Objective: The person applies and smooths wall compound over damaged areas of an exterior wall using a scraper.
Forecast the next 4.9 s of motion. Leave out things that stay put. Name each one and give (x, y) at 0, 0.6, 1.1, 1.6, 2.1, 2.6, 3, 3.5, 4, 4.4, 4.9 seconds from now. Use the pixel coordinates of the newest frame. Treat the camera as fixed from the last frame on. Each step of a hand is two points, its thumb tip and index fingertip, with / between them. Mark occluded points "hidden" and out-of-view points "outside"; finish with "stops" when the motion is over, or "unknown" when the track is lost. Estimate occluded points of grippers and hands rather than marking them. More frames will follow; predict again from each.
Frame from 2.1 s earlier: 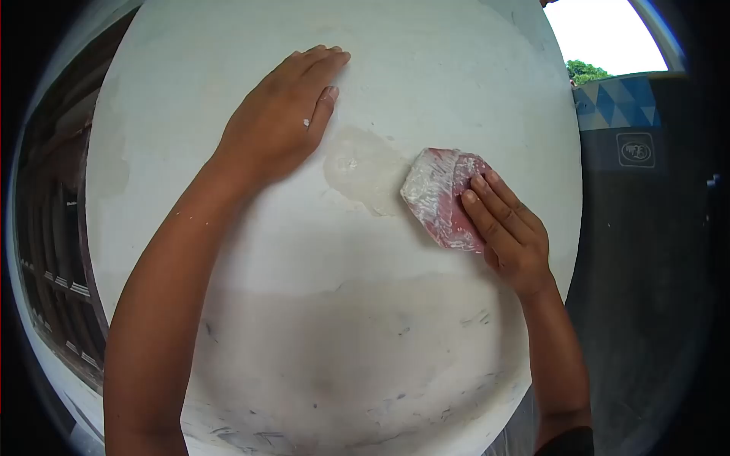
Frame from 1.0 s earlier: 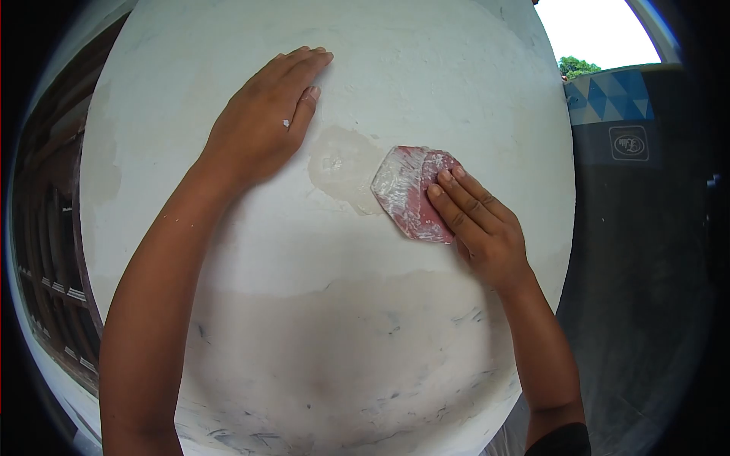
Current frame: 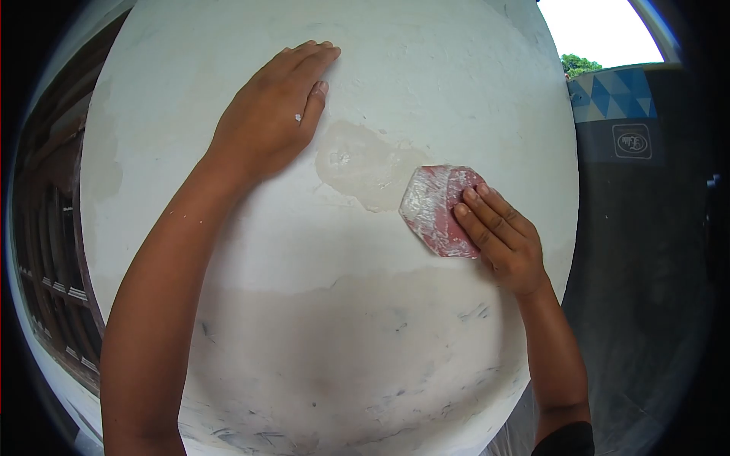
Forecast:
red plastic scraper: (445, 210) (456, 201) (444, 194) (435, 182) (443, 174) (429, 191) (416, 184) (422, 183) (418, 184) (421, 185) (421, 190)
right hand: (465, 227)/(452, 204) (477, 217)/(469, 195) (472, 211)/(459, 186) (465, 199)/(454, 171) (472, 190)/(457, 164) (459, 210)/(444, 184) (447, 202)/(432, 175) (454, 201)/(439, 173) (450, 199)/(432, 174) (454, 202)/(436, 177) (456, 207)/(439, 181)

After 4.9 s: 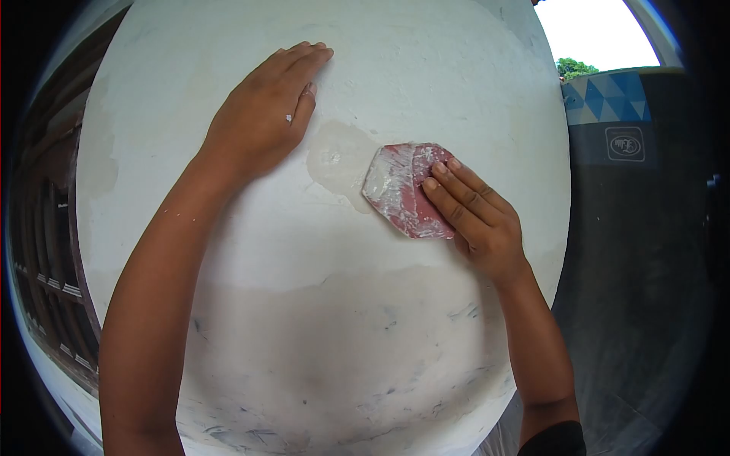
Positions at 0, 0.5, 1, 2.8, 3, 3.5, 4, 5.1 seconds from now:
red plastic scraper: (411, 189) (429, 190) (415, 207) (418, 195) (460, 201) (446, 205) (450, 217) outside
right hand: (446, 207)/(428, 181) (456, 209)/(442, 184) (440, 223)/(427, 199) (454, 212)/(440, 187) (478, 217)/(469, 192) (458, 215)/(449, 193) (470, 232)/(466, 207) outside

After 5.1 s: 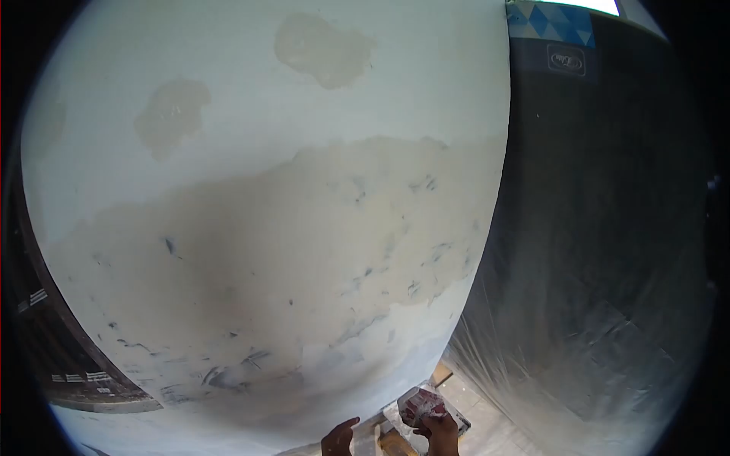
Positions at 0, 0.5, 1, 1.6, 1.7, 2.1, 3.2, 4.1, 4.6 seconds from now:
red plastic scraper: (421, 407) (460, 423) (442, 424) (418, 422) (419, 423) (413, 421) (426, 411) (472, 275) (474, 101)
left hand: (349, 428)/(355, 420) (384, 438)/(391, 435) (394, 440)/(400, 442) (389, 432)/(397, 438) (389, 433)/(398, 438) (388, 432)/(400, 437) (390, 428)/(396, 433) (384, 428)/(367, 281) (330, 16)/outside
right hand: (425, 419)/(425, 410) (468, 427)/(464, 423) (448, 423)/(450, 422) (424, 420)/(423, 419) (424, 420)/(423, 420) (419, 417)/(419, 418) (433, 407)/(428, 407) (491, 290)/(481, 271) (499, 134)/(483, 111)

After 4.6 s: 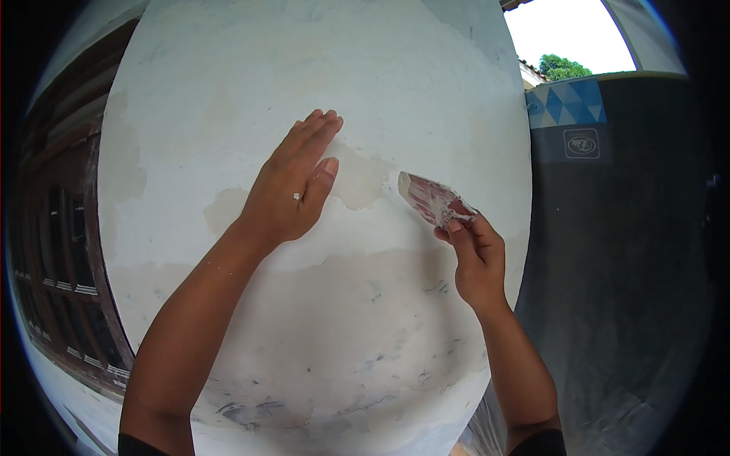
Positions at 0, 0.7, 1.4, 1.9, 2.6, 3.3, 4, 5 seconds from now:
red plastic scraper: (435, 202) (409, 200) (429, 196) (416, 192) (424, 207) (401, 191) (429, 199) (418, 190)
left hand: (320, 159)/(338, 121) (317, 143)/(332, 108) (317, 147)/(333, 109) stops
right hand: (453, 226)/(443, 208) (433, 218)/(419, 199) (444, 212)/(431, 194) (438, 210)/(426, 189) (442, 218)/(428, 201) (429, 209)/(414, 189) (443, 213)/(432, 193) (442, 205)/(431, 186)

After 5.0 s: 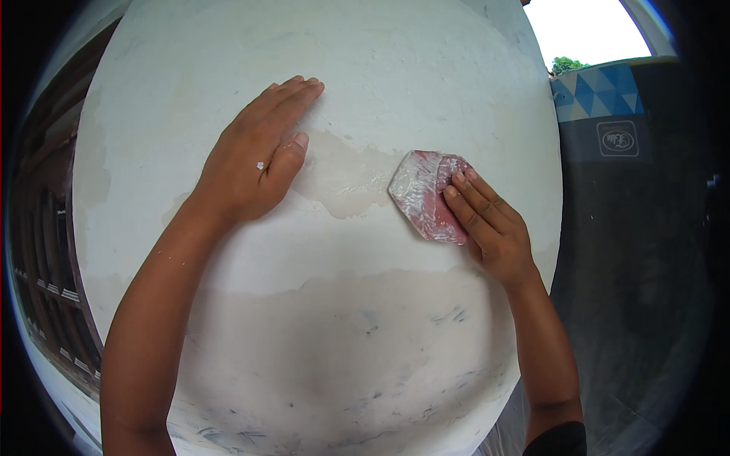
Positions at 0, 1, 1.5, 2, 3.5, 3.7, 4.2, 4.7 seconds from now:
red plastic scraper: (432, 195) (444, 197) (419, 194) (410, 202) (423, 170) (418, 174) (426, 169) (437, 171)
right hand: (462, 215)/(450, 190) (467, 215)/(455, 190) (454, 212)/(439, 186) (447, 218)/(431, 194) (458, 162)/(449, 155) (446, 167)/(440, 162) (460, 165)/(454, 159) (468, 171)/(464, 166)

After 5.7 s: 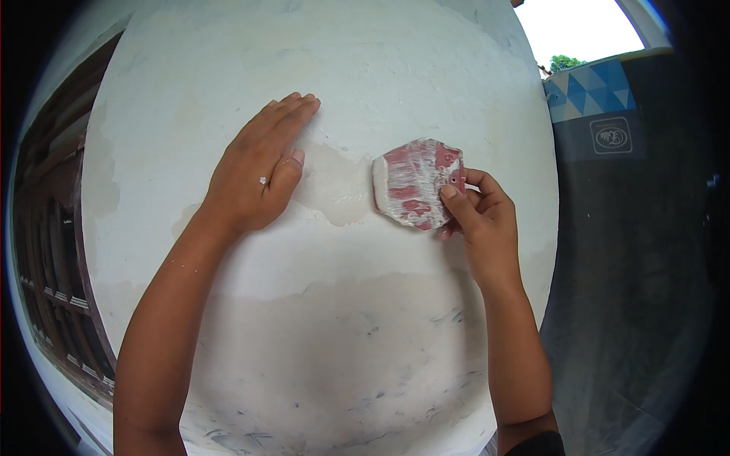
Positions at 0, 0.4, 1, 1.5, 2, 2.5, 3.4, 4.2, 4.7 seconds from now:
red plastic scraper: (419, 185) (471, 216) (429, 391) outside outside outside outside stops
left hand: (285, 161)/(311, 104) (283, 160)/(310, 104) (250, 437)/(282, 384) outside outside outside unknown
right hand: (448, 185)/(448, 180) (493, 221)/(490, 215) (445, 411)/(441, 393) outside outside outside outside stops

